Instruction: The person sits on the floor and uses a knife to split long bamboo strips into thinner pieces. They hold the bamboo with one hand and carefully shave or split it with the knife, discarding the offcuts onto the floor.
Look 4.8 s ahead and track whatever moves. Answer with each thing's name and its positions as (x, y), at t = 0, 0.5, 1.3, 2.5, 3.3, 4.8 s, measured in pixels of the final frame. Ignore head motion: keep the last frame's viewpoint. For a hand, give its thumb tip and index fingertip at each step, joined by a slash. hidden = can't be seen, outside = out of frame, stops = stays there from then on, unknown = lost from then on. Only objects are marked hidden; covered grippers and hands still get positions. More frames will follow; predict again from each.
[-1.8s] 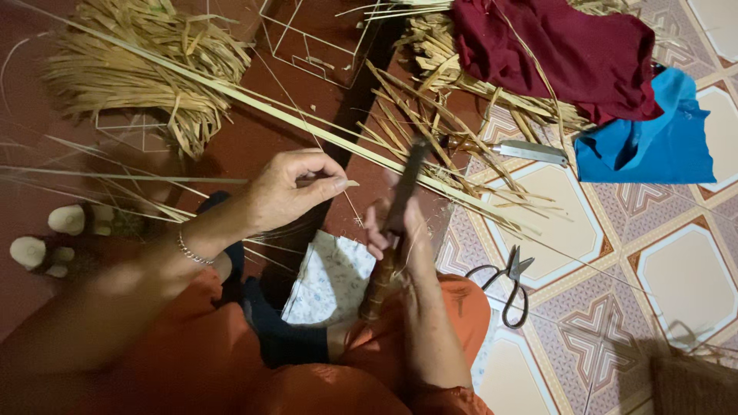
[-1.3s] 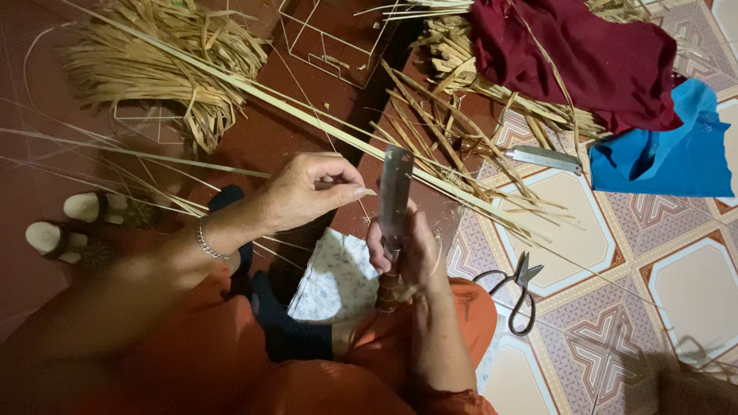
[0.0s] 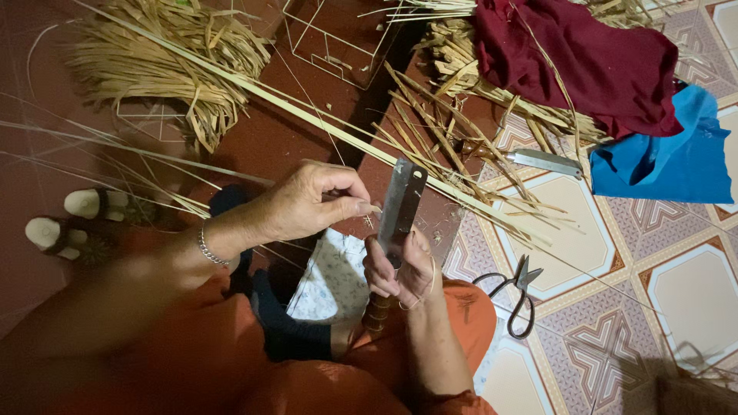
wooden-handled knife: (392, 242) (389, 242) (384, 242) (399, 242) (420, 250) (442, 245)
long thin bamboo strip: (213, 169) (209, 172) (215, 175) (227, 193) (245, 193) (256, 182)
left hand: (368, 209)/(363, 210) (369, 212)/(362, 210) (368, 219)/(360, 218) (373, 218)/(366, 224) (384, 226)/(375, 229) (392, 209)/(392, 209)
right hand: (417, 237)/(379, 208) (412, 237)/(379, 219) (407, 235)/(377, 211) (428, 230)/(390, 213) (450, 247)/(392, 217) (473, 229)/(425, 196)

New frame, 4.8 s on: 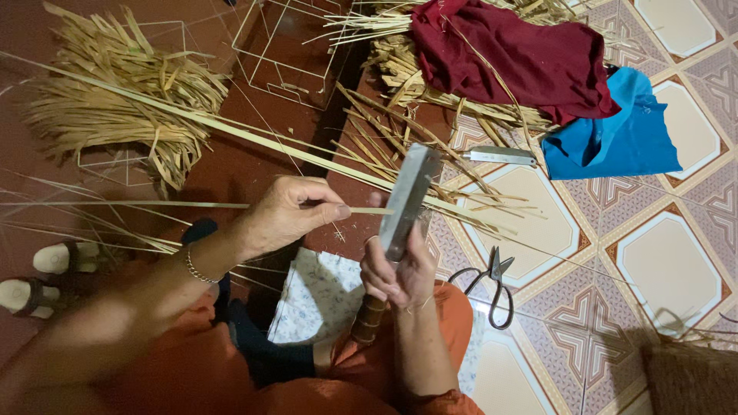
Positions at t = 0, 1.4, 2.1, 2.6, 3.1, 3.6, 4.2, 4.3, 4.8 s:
wooden-handled knife: (394, 240) (372, 234) (365, 228) (390, 218) (496, 201) (506, 193) (480, 233) (482, 240) (483, 225)
long thin bamboo strip: (208, 204) (205, 226) (203, 222) (197, 229) (327, 190) (369, 209) (260, 247) (253, 250) (461, 222)
left hand: (345, 213)/(347, 213) (356, 213)/(349, 217) (384, 200)/(374, 201) (396, 192)/(396, 191) (274, 207)/(274, 169) (290, 224)/(293, 223) (502, 202)/(502, 189) (507, 200)/(506, 193) (487, 202)/(483, 199)
right hand: (420, 220)/(372, 196) (394, 216)/(357, 212) (378, 209)/(361, 219) (401, 194)/(383, 206) (516, 189)/(487, 181) (527, 182)/(499, 179) (500, 203)/(476, 209) (497, 211)/(473, 208) (478, 211)/(473, 208)

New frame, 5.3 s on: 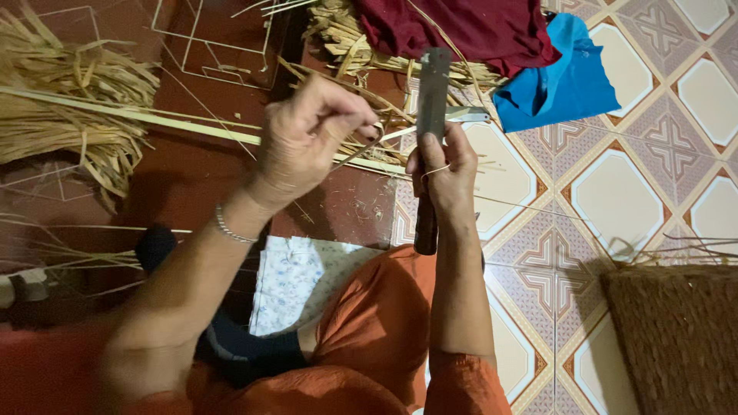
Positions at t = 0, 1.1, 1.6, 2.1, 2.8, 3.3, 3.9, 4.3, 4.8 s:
wooden-handled knife: (429, 150) (423, 168) (310, 212) (272, 202) (402, 174) (401, 169) (424, 171) (465, 176) (428, 185)
long thin bamboo strip: (386, 138) (319, 167) (275, 175) (269, 178) (407, 150) (428, 134) (385, 152) (408, 159) (359, 150)
long thin bamboo strip: hidden hidden hidden hidden (551, 102) (499, 61) (199, 99) (152, 99) (196, 82)
right hand: (426, 131)/(422, 128) (418, 147)/(420, 151) (303, 195)/(299, 195) (257, 183)/(252, 179) (394, 162)/(392, 161) (389, 152)/(386, 150) (419, 152)/(422, 155) (462, 160)/(464, 160) (424, 171)/(417, 170)

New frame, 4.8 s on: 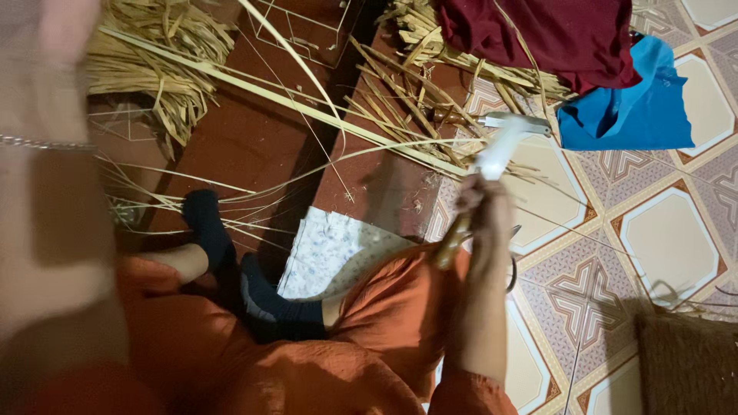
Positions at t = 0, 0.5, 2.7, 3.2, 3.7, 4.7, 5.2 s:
wooden-handled knife: (479, 190) (351, 185) (451, 182) (328, 180) (301, 169) (364, 161) (360, 148)
long thin bamboo strip: (415, 143) (367, 154) (424, 160) (356, 127) (352, 132) (445, 98) (434, 105)
long thin bamboo strip: (288, 48) (332, 33) (162, 96) (173, 79) (190, 52) (529, 40) (293, 39)
left hand: outside (236, 9)/outside outside/(43, 43) unknown
right hand: (477, 176)/(470, 173) (347, 168)/(343, 164) (447, 164)/(448, 165) (326, 168)/(318, 161) (290, 151)/(286, 156) (351, 143)/(351, 134) (354, 133)/(351, 135)

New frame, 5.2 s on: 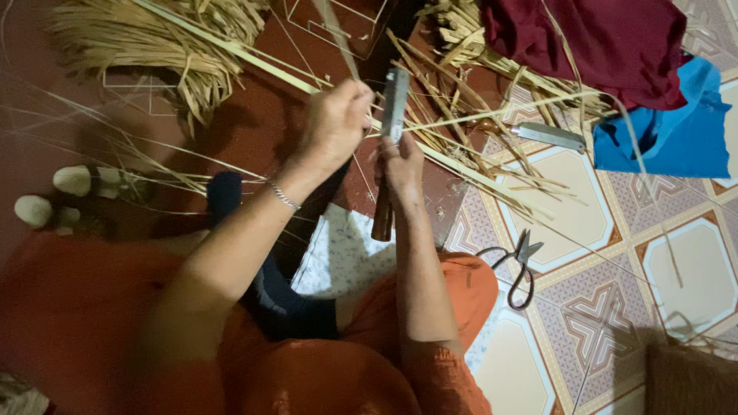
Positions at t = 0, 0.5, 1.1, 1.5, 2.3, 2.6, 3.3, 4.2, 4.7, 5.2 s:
wooden-handled knife: (390, 152) (410, 170) (419, 173) (482, 164) (326, 184) (309, 177) (333, 173) (360, 170) (377, 172) (395, 202)
long thin bamboo strip: (473, 116) (466, 143) (461, 147) (467, 150) (430, 129) (425, 117) (433, 101) (466, 86) (496, 53) (582, 56)
long thin bamboo strip: (337, 35) (191, 73) (145, 97) (227, 82) (172, 74) (123, 102) (124, 119) (118, 98) (178, 95) (387, 58)
left hand: (368, 96)/(371, 102) (198, 69)/(212, 74) (64, 53)/(72, 55) (152, 47)/(173, 43) (112, 44)/(138, 47) (283, 121)/(280, 115) (200, 124)/(201, 120) (2, 65)/(19, 62) outside (358, 74)/(379, 62)
right hand: (385, 136)/(381, 138) (408, 150)/(404, 153) (417, 150)/(415, 154) (480, 148)/(477, 151) (322, 166)/(318, 160) (304, 155)/(299, 145) (323, 152)/(321, 144) (355, 149)/(352, 135) (369, 163)/(364, 159) (393, 202)/(377, 194)

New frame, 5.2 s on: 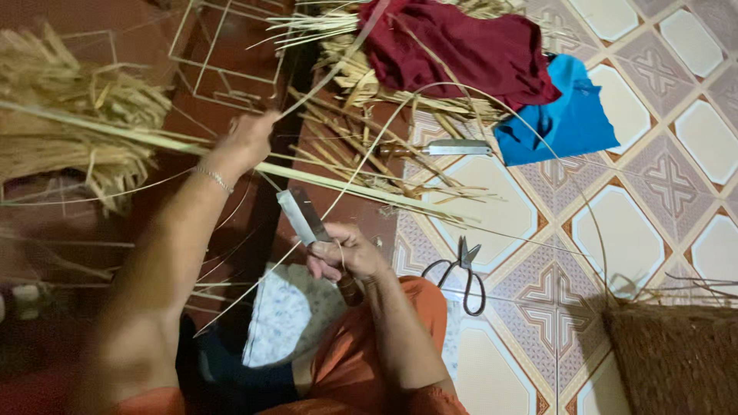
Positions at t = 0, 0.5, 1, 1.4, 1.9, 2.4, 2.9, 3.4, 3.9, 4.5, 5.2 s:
wooden-handled knife: (319, 246) (329, 221) (279, 200) (287, 206) (264, 216) (260, 221) (291, 200) (297, 191) (290, 200) (301, 201) (299, 201)
long thin bamboo strip: (438, 83) (430, 62) (367, 93) (357, 99) (356, 113) (349, 126) (357, 135) (359, 139) (359, 145) (360, 131) (367, 135)
long thin bamboo strip: (283, 115) (354, 126) (333, 126) stops
left hand: (260, 135)/(279, 120) (278, 175)/(276, 158) (205, 190)/(209, 186) (203, 191)/(205, 190) (222, 206)/(223, 205) (220, 216)/(218, 217) (179, 216)/(181, 220) (191, 207)/(182, 184) (291, 224)/(277, 212) (144, 102)/(141, 102) (275, 190)/(275, 189)
right hand: (316, 246)/(301, 242) (319, 209)/(306, 198) (296, 173)/(263, 200) (286, 190)/(277, 174) (257, 212)/(255, 188) (254, 215)/(251, 195) (288, 191)/(289, 175) (292, 185)/(297, 172) (289, 194)/(295, 179) (296, 185)/(300, 171) (294, 191)/(298, 179)

